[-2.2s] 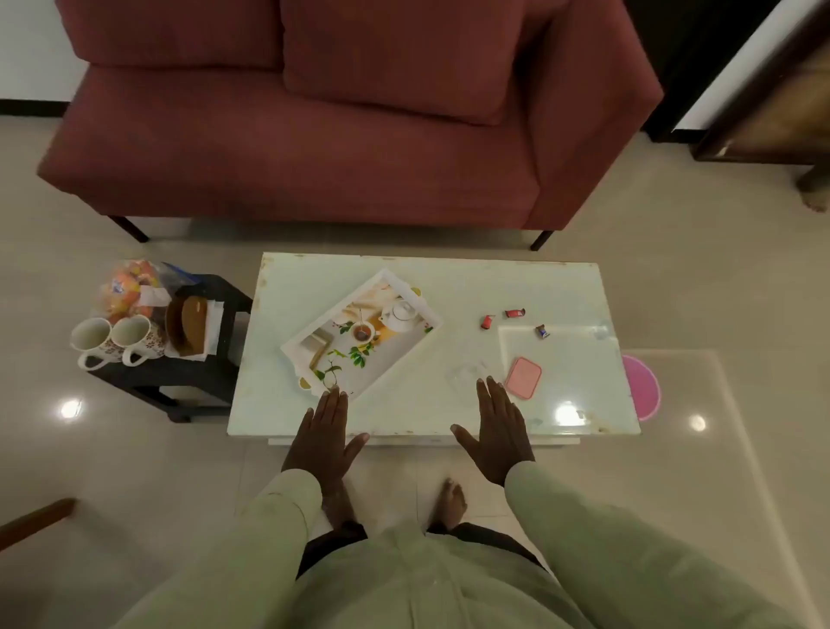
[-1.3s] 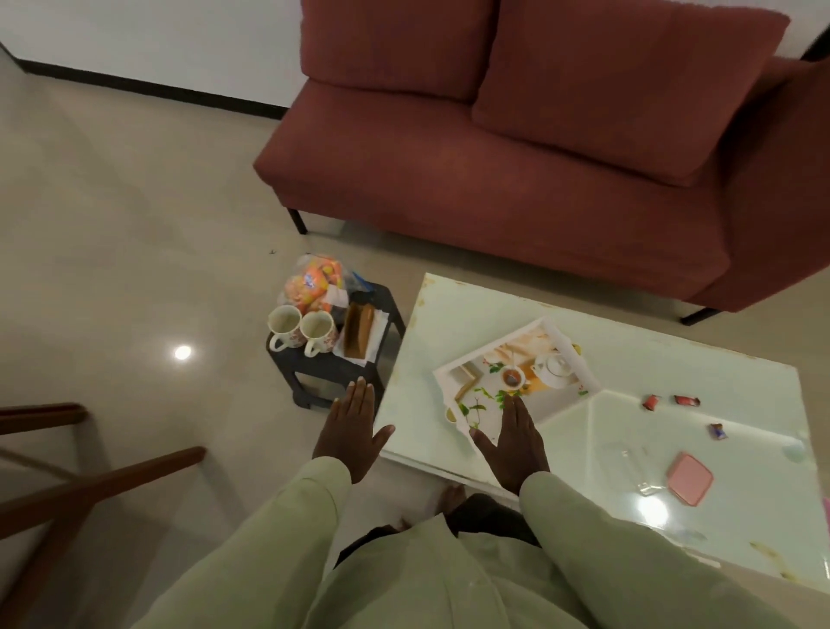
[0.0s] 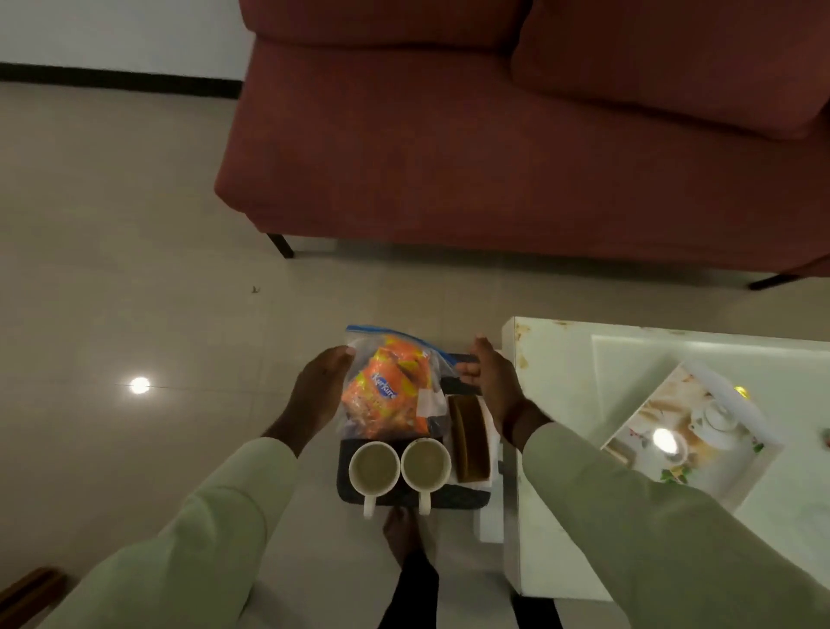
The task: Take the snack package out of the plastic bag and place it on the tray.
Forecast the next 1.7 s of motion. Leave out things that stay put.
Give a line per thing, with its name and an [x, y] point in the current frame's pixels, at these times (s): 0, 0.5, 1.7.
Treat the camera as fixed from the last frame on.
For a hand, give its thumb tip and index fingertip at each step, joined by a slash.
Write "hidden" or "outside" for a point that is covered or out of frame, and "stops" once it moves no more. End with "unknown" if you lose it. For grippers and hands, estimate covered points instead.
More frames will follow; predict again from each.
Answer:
clear zip bag with blue seal: [392, 380] [393, 376] outside
left hand: [350, 355]/[354, 361] [359, 351]/[363, 347] outside
right hand: [476, 337]/[459, 352] [446, 348]/[445, 366] outside

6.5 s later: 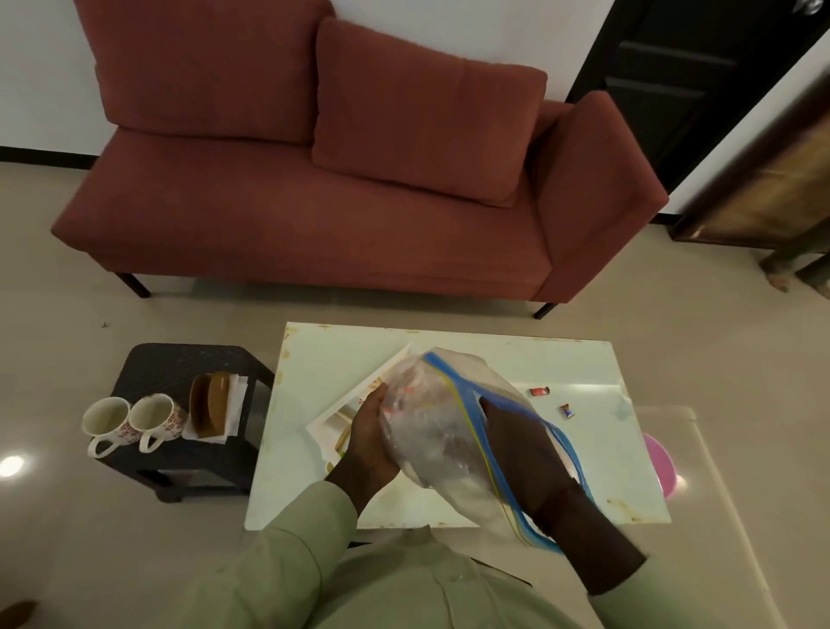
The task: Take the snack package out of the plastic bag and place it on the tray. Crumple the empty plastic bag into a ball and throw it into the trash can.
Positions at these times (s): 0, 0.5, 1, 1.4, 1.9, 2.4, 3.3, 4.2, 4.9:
clear zip bag with blue seal: [464, 438] [435, 411] [410, 388] [355, 432] [370, 444] [406, 414] [668, 596] outside [687, 458]
orange Kurkure snack packet: hidden hidden [604, 308] [477, 374] [424, 393] stops
orange Kurkure snack packet: hidden hidden [506, 328] [434, 371] [394, 397] stops

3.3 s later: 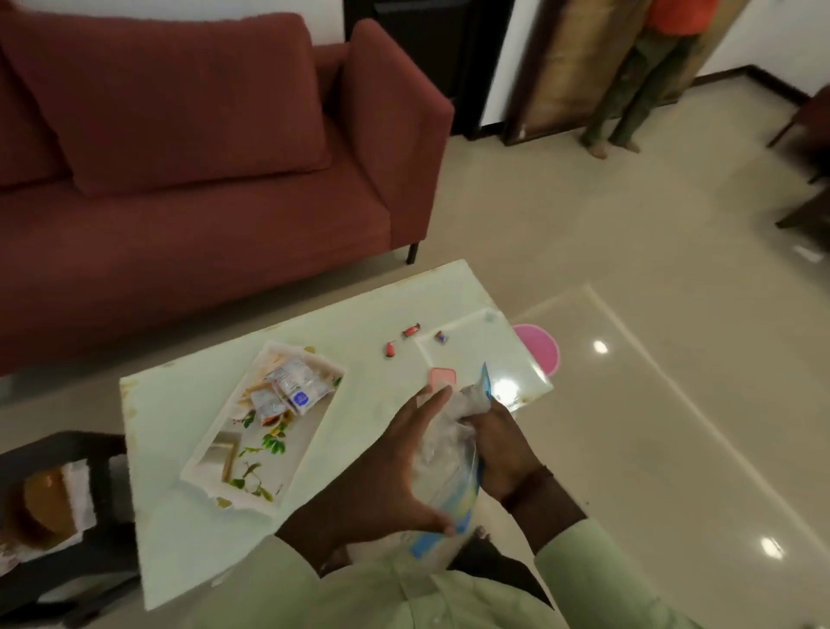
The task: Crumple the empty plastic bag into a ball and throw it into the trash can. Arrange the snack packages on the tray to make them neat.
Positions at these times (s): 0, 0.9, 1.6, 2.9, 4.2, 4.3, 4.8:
clear zip bag with blue seal: [450, 467] [632, 350] [549, 329] [568, 308] hidden hidden hidden
left hand: [465, 531]/[447, 389] [637, 351]/[628, 335] [554, 334]/[549, 331] [545, 331]/[525, 308] [359, 423]/[322, 401] [325, 438]/[290, 413] [279, 447]/[252, 419]
right hand: [449, 410]/[438, 405] [642, 351]/[625, 339] [557, 334]/[548, 336] [574, 323]/[578, 296] [382, 397]/[377, 350] [349, 414]/[349, 363] [316, 417]/[318, 370]

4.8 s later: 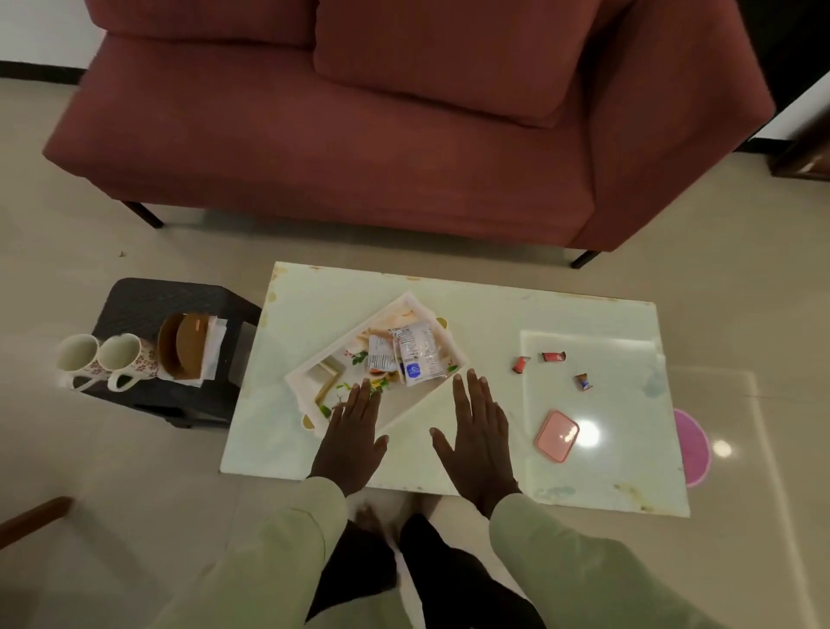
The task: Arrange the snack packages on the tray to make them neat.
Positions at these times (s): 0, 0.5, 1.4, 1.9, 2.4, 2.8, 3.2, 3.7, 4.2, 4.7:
orange Kurkure snack packet: [418, 353] [418, 353] [392, 359] [434, 347] [439, 351] [427, 342] stops
orange Kurkure snack packet: hidden hidden hidden [397, 348] [397, 348] [397, 348] [381, 349] [386, 332] [413, 319] [411, 319]
left hand: [385, 430]/[373, 385] [397, 378]/[394, 338] [381, 394]/[393, 352] [424, 356]/[431, 338] [425, 355]/[428, 344] [408, 334]/[413, 322] [354, 351]/[375, 334] [371, 326]/[374, 321] [401, 301]/[400, 303] [398, 296]/[398, 290]
right hand: [436, 427]/[461, 378] [415, 384]/[426, 342] [398, 388]/[405, 366] [464, 341]/[452, 350] [466, 342]/[468, 364] [463, 352]/[473, 347] [401, 381]/[405, 356] [404, 344]/[403, 341] [436, 329]/[430, 340] [433, 327]/[435, 337]

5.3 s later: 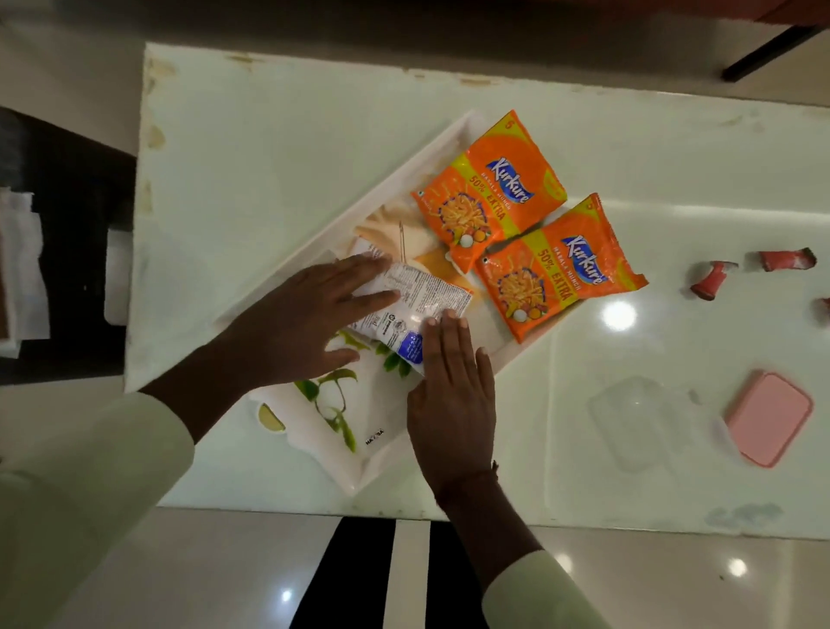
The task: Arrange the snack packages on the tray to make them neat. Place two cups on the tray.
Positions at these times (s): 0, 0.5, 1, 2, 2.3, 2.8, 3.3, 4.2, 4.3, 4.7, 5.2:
orange Kurkure snack packet: [409, 303] [434, 279] [473, 268] [480, 268] stops
left hand: [362, 360]/[396, 287] [393, 282]/[389, 229] [431, 289]/[435, 294] outside/[354, 550] outside unknown
right hand: [429, 381]/[438, 322] [489, 257]/[489, 268] [516, 169]/[530, 186] outside outside unknown

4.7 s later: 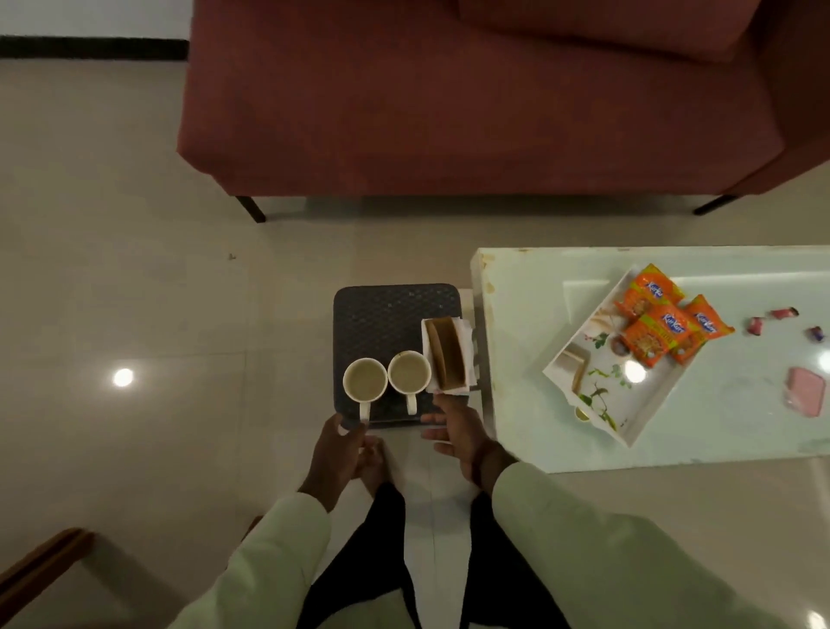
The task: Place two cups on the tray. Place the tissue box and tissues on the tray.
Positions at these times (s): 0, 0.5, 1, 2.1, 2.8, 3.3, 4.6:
white floral mug: [366, 381] [365, 381] [381, 381] [627, 340] stops
white floral mug: [410, 374] [411, 374] [450, 386] [661, 373] stops
wooden tissue holder: [446, 353] [446, 353] [446, 353] [446, 353] [446, 353] [446, 353] [521, 374]
left hand: [366, 420]/[349, 414] [372, 408]/[377, 420] [376, 424]/[377, 449] [613, 355]/[612, 371] [611, 347]/[604, 339] [462, 312]/[487, 299] [504, 363]/[514, 339]
right hand: [436, 389]/[428, 397] [400, 402]/[398, 413] [438, 431]/[448, 441] [653, 390]/[637, 404] [656, 388]/[649, 392] [510, 370]/[534, 361] [529, 394]/[547, 382]

